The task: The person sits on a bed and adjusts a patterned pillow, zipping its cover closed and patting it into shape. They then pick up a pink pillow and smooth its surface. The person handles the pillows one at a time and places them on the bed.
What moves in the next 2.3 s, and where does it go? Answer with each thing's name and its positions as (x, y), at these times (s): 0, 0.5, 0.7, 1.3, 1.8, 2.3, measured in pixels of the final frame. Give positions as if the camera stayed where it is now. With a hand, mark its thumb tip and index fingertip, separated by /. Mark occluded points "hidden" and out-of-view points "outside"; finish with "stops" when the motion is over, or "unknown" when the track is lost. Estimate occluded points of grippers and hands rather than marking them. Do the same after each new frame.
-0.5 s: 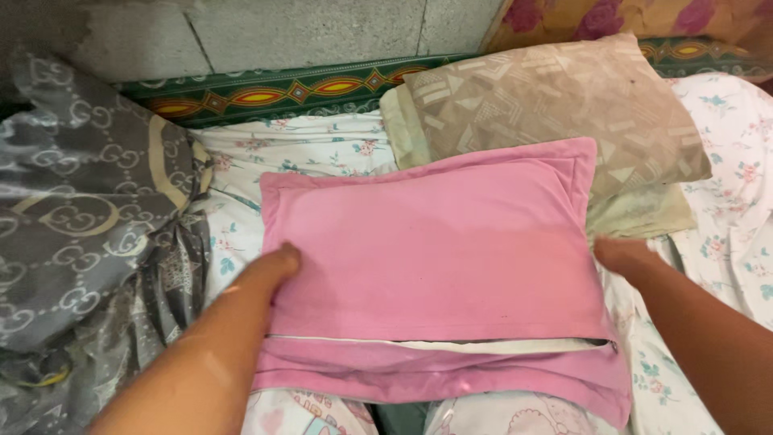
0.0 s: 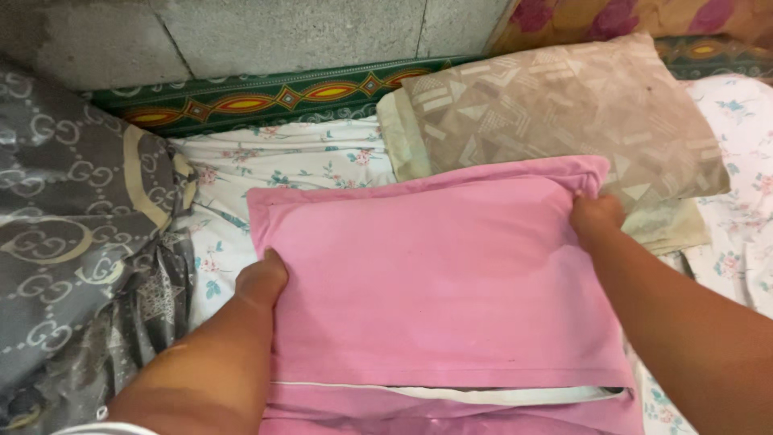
pink pillow: (441, 308) (438, 300) (435, 307) (413, 369) (428, 367) (447, 356)
left hand: (271, 245)/(261, 264) (252, 267)/(229, 287) (256, 293)/(239, 318) (192, 328)/(137, 340) (412, 341)/(382, 291) (289, 299)/(253, 299)
right hand: (583, 184)/(605, 197) (582, 211)/(626, 223) (590, 285)/(594, 316) (622, 327)/(650, 348) (486, 343)/(484, 297) (583, 307)/(608, 267)

